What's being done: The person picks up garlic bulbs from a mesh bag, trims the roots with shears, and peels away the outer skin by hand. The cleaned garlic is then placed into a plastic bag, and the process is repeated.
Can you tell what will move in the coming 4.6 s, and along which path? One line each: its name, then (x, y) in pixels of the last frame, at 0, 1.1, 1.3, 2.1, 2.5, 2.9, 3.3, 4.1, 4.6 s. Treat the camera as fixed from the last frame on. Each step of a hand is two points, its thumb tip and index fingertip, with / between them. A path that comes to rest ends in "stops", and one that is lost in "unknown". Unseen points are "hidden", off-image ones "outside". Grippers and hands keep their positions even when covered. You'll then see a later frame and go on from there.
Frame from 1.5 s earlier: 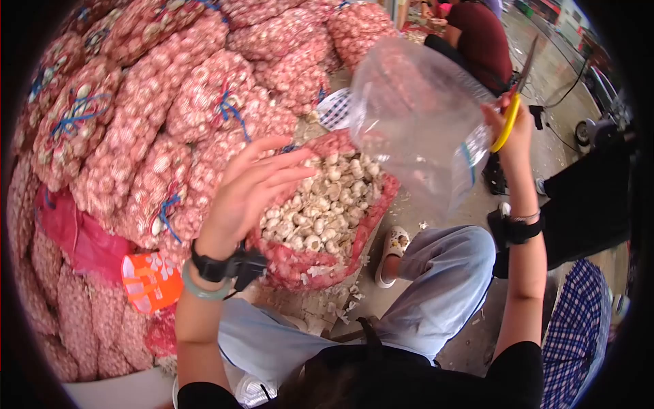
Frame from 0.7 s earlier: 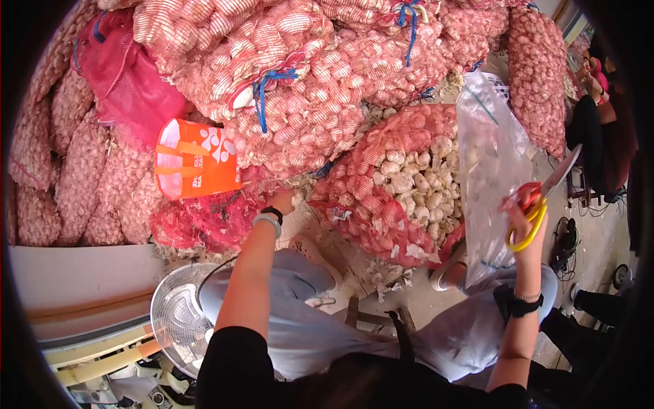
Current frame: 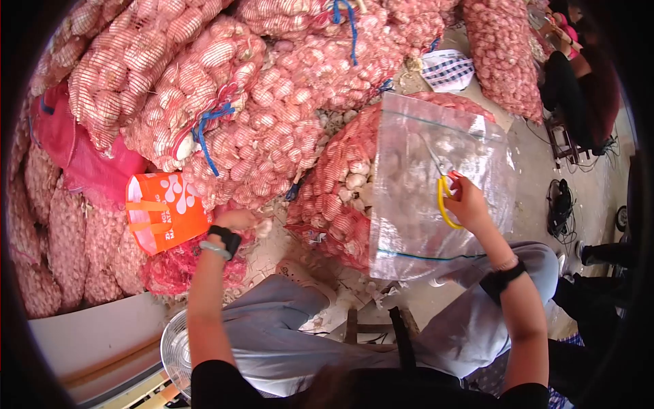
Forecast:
scissors with red and yellow handles: (445, 182) (433, 202) stops
clear plastic zip bag: (437, 184) (458, 199) stops
round white garlic bulb: (263, 226) (399, 303) (391, 308) (377, 285) (376, 287) (374, 288) (379, 284) (385, 284) (377, 271)
left hand: (256, 224)/(254, 231) (414, 315)/(405, 281) (398, 316)/(390, 285) (385, 295)/(380, 261) (385, 294)/(377, 263) (385, 299)/(381, 263) (375, 290)/(377, 261) (382, 291)/(385, 265) (367, 262)/(372, 246)
right hand: (442, 201)/(451, 182) (416, 288)/(396, 282) (409, 294)/(391, 280) (384, 300)/(383, 262) (382, 297)/(384, 265) (388, 293)/(386, 264) (392, 286)/(390, 259) (399, 274)/(393, 256) (387, 275)/(384, 262)

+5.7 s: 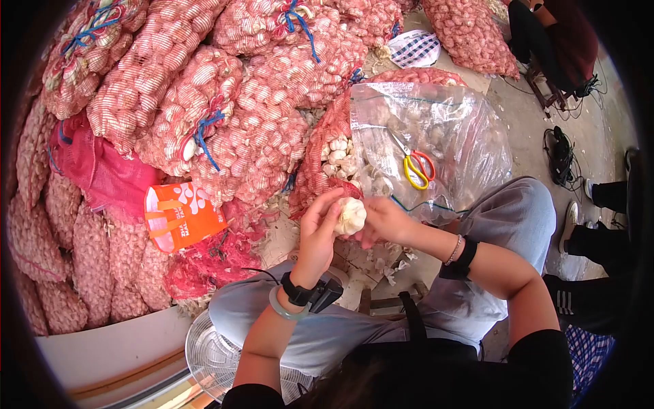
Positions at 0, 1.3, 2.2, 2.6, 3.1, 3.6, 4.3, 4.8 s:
round white garlic bulb: (349, 216) (368, 218) (361, 205) (379, 193) (355, 198) (337, 214) (332, 207) (323, 210)
left hand: (335, 205)/(345, 195) (356, 210)/(361, 215) (350, 204)/(361, 210) (354, 219)/(353, 228) (349, 202)/(341, 185) (342, 213)/(348, 199) (308, 193)/(330, 186) (302, 202)/(325, 194)
right hand: (357, 221)/(353, 229) (377, 188)/(361, 212) (376, 189)/(364, 200) (381, 175)/(367, 190) (369, 185)/(354, 186) (363, 203)/(365, 209) (416, 168)/(417, 166) (419, 172)/(424, 165)

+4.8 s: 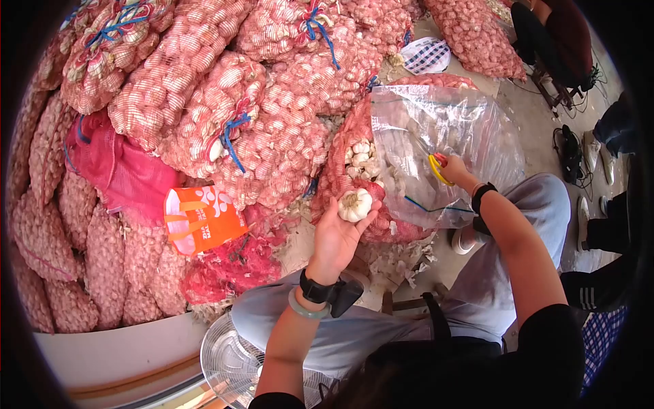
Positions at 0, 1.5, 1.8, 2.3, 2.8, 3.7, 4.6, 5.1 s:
scissors with red and yellow handles: (433, 158) (444, 219) (443, 218) (439, 219) (445, 214) (447, 225) (455, 224) (439, 221)
clear plastic zip bag: (445, 153) (440, 154) (439, 154) (429, 142) stops
round white garlic bulb: (355, 204) (369, 206) (366, 206) (366, 205) (368, 205) (378, 249) (375, 231) (371, 224)
left hand: (335, 197)/(356, 189) (388, 225)/(372, 187) (386, 224)/(369, 187) (383, 218)/(366, 188) (387, 221)/(371, 191) (384, 275)/(392, 238) (384, 254)/(384, 219) (388, 246)/(375, 210)
right hand: (438, 173)/(442, 166) (461, 259)/(461, 206) (452, 246)/(458, 207) (450, 243)/(456, 212) (452, 235)/(460, 204) (457, 238)/(454, 206) (453, 248)/(459, 219) (438, 250)/(451, 213)

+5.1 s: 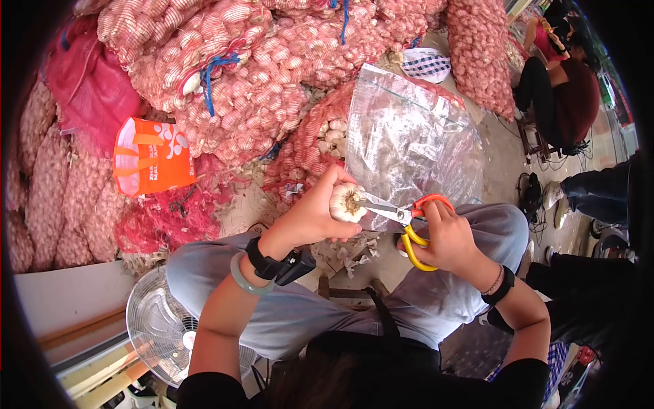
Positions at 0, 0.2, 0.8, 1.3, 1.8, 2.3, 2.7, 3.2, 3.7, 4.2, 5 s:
scissors with red and yellow handles: (409, 218) (407, 218) (410, 217) (409, 212) (405, 211) (406, 212) (403, 218) (387, 225) (411, 196) (394, 196) (402, 180)
round white garlic bulb: (347, 202) (347, 203) (347, 207) (342, 215) (340, 220) (339, 228) (336, 239) (332, 256) (333, 209) (326, 203) (323, 209)
left hand: (360, 229)/(355, 189) (357, 228)/(352, 190) (351, 230)/(349, 194) (343, 240)/(360, 204) (339, 244)/(358, 217) (333, 251)/(351, 220) (329, 261)/(350, 232) (318, 276)/(348, 255) (330, 245)/(351, 212) (331, 232)/(345, 197) (322, 235)/(332, 209)
right hand: (404, 245)/(426, 213) (404, 245)/(424, 214) (411, 234)/(427, 213) (409, 235)/(423, 198) (409, 222)/(422, 196) (410, 222)/(422, 197) (408, 233)/(411, 200) (402, 235)/(394, 204) (402, 212)/(411, 183) (396, 214)/(405, 181) (387, 191)/(401, 189)

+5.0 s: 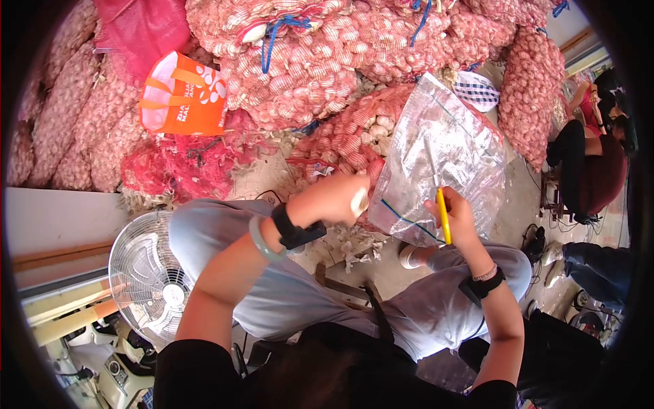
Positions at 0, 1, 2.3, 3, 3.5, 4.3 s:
scissors with red and yellow handles: (439, 196) (438, 162) hidden hidden (491, 250) (448, 242)
clear plastic zip bag: (439, 162) (475, 175) (575, 198) (558, 178) (492, 202) (458, 206)
round white garlic bulb: (358, 201) (398, 170) hidden hidden hidden hidden
open red mesh sack of garlic: (374, 145) (374, 145) (374, 145) (374, 145) (374, 145) (400, 158)
left hand: (349, 226)/(366, 204) (398, 196)/(411, 171) (561, 98)/(555, 83) (408, 13)/(402, 6) (385, 141)/(390, 133) (370, 199)/(373, 196)
right hand: (423, 203)/(435, 205) (413, 173)/(429, 172) (627, 218)/(627, 224) (617, 225)/(622, 215) (483, 253)/(489, 244) (450, 246)/(453, 241)

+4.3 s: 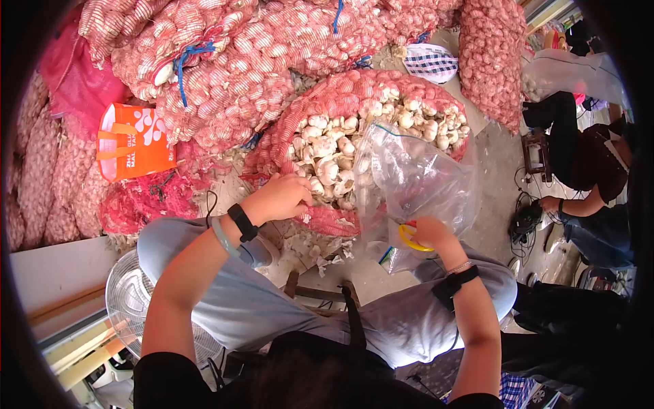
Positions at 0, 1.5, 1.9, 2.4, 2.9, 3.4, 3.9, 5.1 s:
scissors with red and yellow handles: (409, 235) (374, 227) (372, 204) (382, 200) (398, 182) (399, 204) (383, 203) (295, 200)
garlic bulb with long stem: hidden hidden (300, 199) (319, 174) (328, 194) (328, 236) (271, 194) (192, 192)
left hand: (303, 209)/(307, 205) (299, 199)/(289, 192) (305, 208)/(299, 193) (319, 180)/(318, 170) (337, 214)/(341, 157) (343, 263)/(339, 209) (285, 205)/(272, 167) (173, 183)/(183, 168)
right hand: (410, 240)/(416, 233) (372, 233)/(375, 220) (370, 215)/(376, 203) (370, 210)/(378, 200) (372, 199)/(379, 189) (352, 232)/(375, 210) (343, 236)/(372, 205) (282, 208)/(311, 203)

